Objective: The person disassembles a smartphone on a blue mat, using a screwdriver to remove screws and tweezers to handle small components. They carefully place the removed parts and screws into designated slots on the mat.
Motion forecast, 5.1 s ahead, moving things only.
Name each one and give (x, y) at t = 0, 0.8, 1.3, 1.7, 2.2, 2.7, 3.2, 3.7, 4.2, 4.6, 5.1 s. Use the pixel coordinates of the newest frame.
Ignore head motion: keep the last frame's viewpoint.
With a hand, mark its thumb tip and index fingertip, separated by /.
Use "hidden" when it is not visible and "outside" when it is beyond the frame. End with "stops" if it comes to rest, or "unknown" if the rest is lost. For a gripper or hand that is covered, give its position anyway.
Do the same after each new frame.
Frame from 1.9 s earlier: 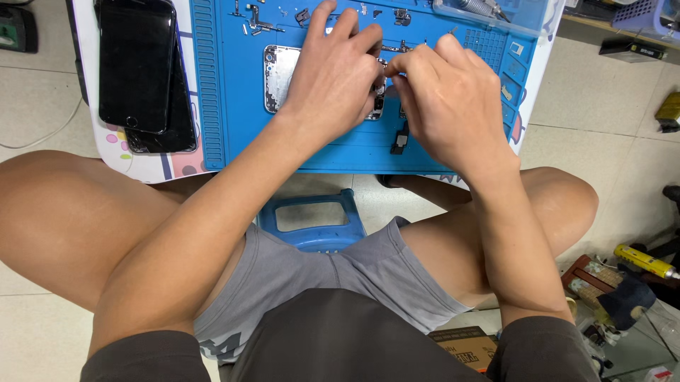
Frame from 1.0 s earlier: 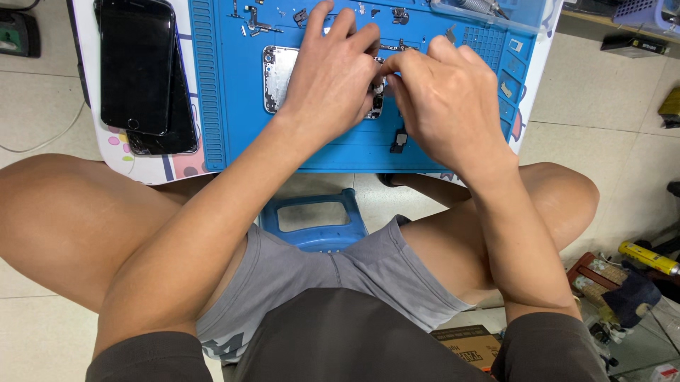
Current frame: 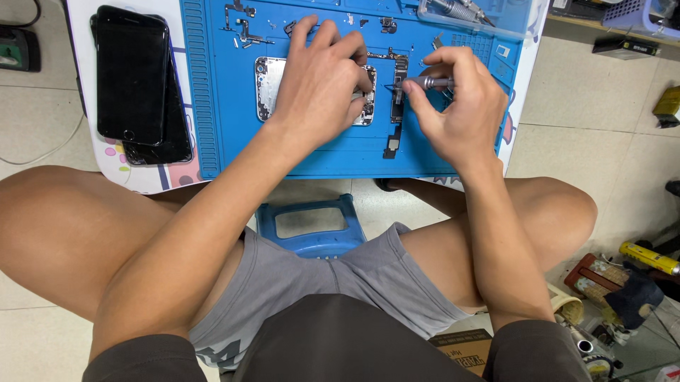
silver precision screwdriver: (427, 83) (431, 79) (430, 79) (428, 79) (435, 79) outside outside stops
metal tweezers: (447, 94) (447, 94) (447, 94) (447, 94) (447, 94) (447, 94) (447, 94) (466, 99) (436, 85) (417, 83) (435, 75)
left hand: (361, 93)/(365, 91) (365, 88)/(366, 81) (362, 73)/(368, 69) (373, 86)/(366, 66) (372, 74)/(366, 66) (386, 101)/(369, 87) (359, 88)/(360, 86) (351, 82)/(360, 78) (356, 86)/(362, 76) (357, 85)/(363, 76) (381, 64)/(388, 65)
right hand: (409, 81)/(429, 65) (413, 76)/(434, 58) (405, 76)/(426, 60) (403, 76)/(424, 60) (410, 74)/(432, 58) outside (494, 5)/outside (452, 103)/(458, 100) (417, 85)/(421, 78) (409, 84)/(410, 77) (420, 79)/(420, 74)

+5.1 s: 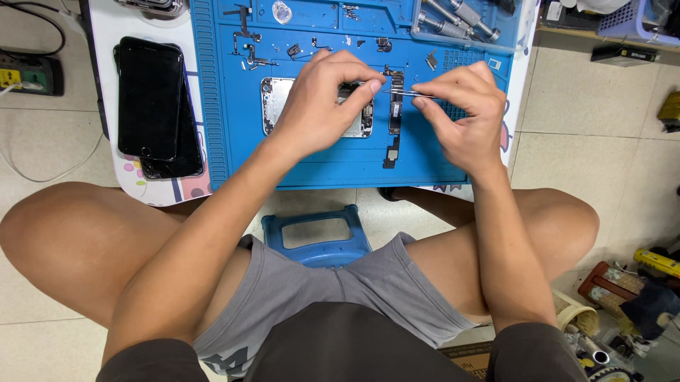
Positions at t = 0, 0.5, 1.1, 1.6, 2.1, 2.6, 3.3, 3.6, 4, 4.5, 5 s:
metal tweezers: (414, 93) (420, 96) (455, 118) (467, 127) (456, 129) (446, 128) (424, 108) (417, 107) stops
left hand: (377, 82)/(384, 82) (380, 87)/(386, 98) (383, 80)/(396, 81) (387, 97)/(398, 95) (386, 95)/(396, 95) (384, 98)/(394, 100) (364, 121)/(362, 98) (361, 119)/(360, 97) (359, 116)/(361, 97) (359, 115)/(359, 100) (365, 106)/(365, 109)
right hand: (415, 95)/(414, 89) (412, 97)/(413, 90) (437, 99)/(445, 92) (432, 120)/(429, 113) (426, 119)/(420, 117) (419, 118)/(416, 116) (409, 105)/(402, 108) (403, 104)/(396, 111) stops

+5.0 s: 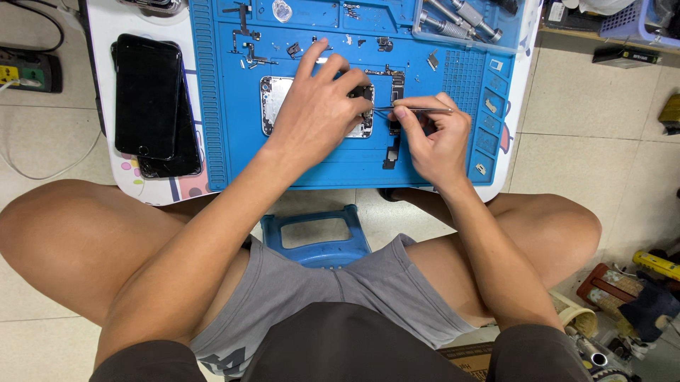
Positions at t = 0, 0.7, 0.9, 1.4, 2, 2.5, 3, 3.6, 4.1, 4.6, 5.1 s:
silver precision screwdriver: (471, 14) (471, 14) (471, 14) (471, 14) (471, 14) (471, 14) (468, 13) (475, 49) (409, 99) (407, 88) (400, 91)
metal tweezers: (414, 110) (422, 106) (429, 103) (474, 91) (454, 95) (454, 77) stops
left hand: (365, 105)/(365, 108) (360, 101)/(361, 110) (363, 106)/(363, 108) (358, 119)/(361, 115) (357, 109)/(357, 115) (361, 123)/(364, 114) (361, 127)/(364, 115) stops
right hand: (399, 105)/(393, 109) (410, 101)/(402, 110) (417, 98)/(410, 102) (464, 83)/(459, 78) (446, 124)/(448, 103) (500, 29)/(501, 27) (478, 21)/(486, 17) (486, 36)/(489, 38) (392, 104)/(403, 93) (386, 95)/(393, 87) (377, 97)/(387, 91)

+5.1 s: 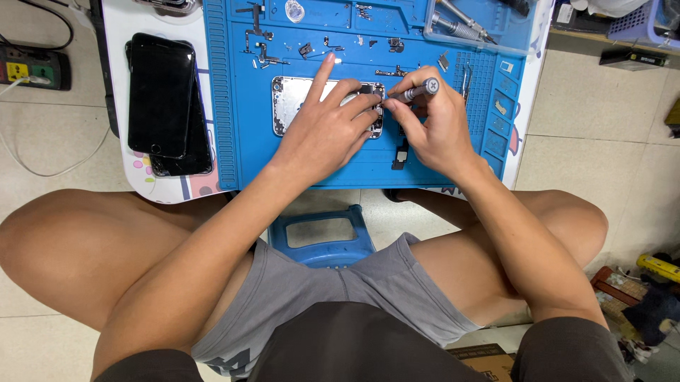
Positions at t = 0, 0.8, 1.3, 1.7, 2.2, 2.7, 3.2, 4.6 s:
silver precision screwdriver: (412, 92) (410, 94) (405, 101) (394, 100) (389, 95) (394, 93) (389, 93) (396, 90)
right hand: (389, 98)/(398, 92) (389, 100)/(396, 94) (381, 104)/(400, 93) (401, 92)/(402, 88) (394, 84)/(391, 78) (393, 82)/(399, 85) (389, 86)/(401, 87) (388, 89)/(401, 80)

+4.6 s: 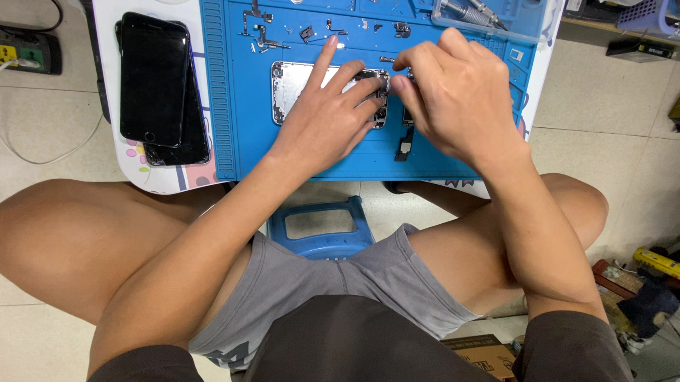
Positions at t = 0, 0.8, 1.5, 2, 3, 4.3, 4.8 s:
silver precision screwdriver: (404, 76) (403, 88) (401, 89) (400, 85) (405, 89) (408, 84) (495, 52)
right hand: (395, 76)/(409, 66) (390, 89)/(421, 79) (397, 88)/(422, 79) (390, 83)/(431, 79) (400, 91)/(415, 82) (395, 81)/(416, 75) (487, 42)/(501, 27)

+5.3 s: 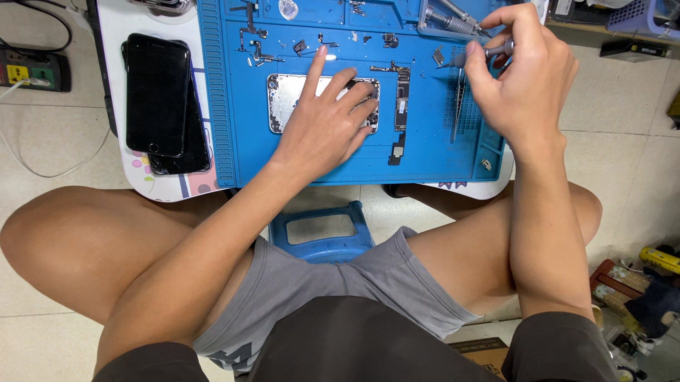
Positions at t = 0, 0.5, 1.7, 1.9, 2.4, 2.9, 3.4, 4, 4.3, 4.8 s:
silver precision screwdriver: (484, 53) (462, 81) (418, 93) (414, 94) (411, 94) (405, 82) (391, 94) (391, 85) (396, 84) (384, 88)
right hand: (474, 46)/(488, 31) (449, 78)/(456, 63) (394, 96)/(397, 93) (390, 98)/(395, 92) (387, 98)/(393, 92) (380, 89)/(387, 73) (397, 86)/(398, 84) (383, 80)/(403, 74) (387, 82)/(400, 73) (374, 88)/(405, 81)

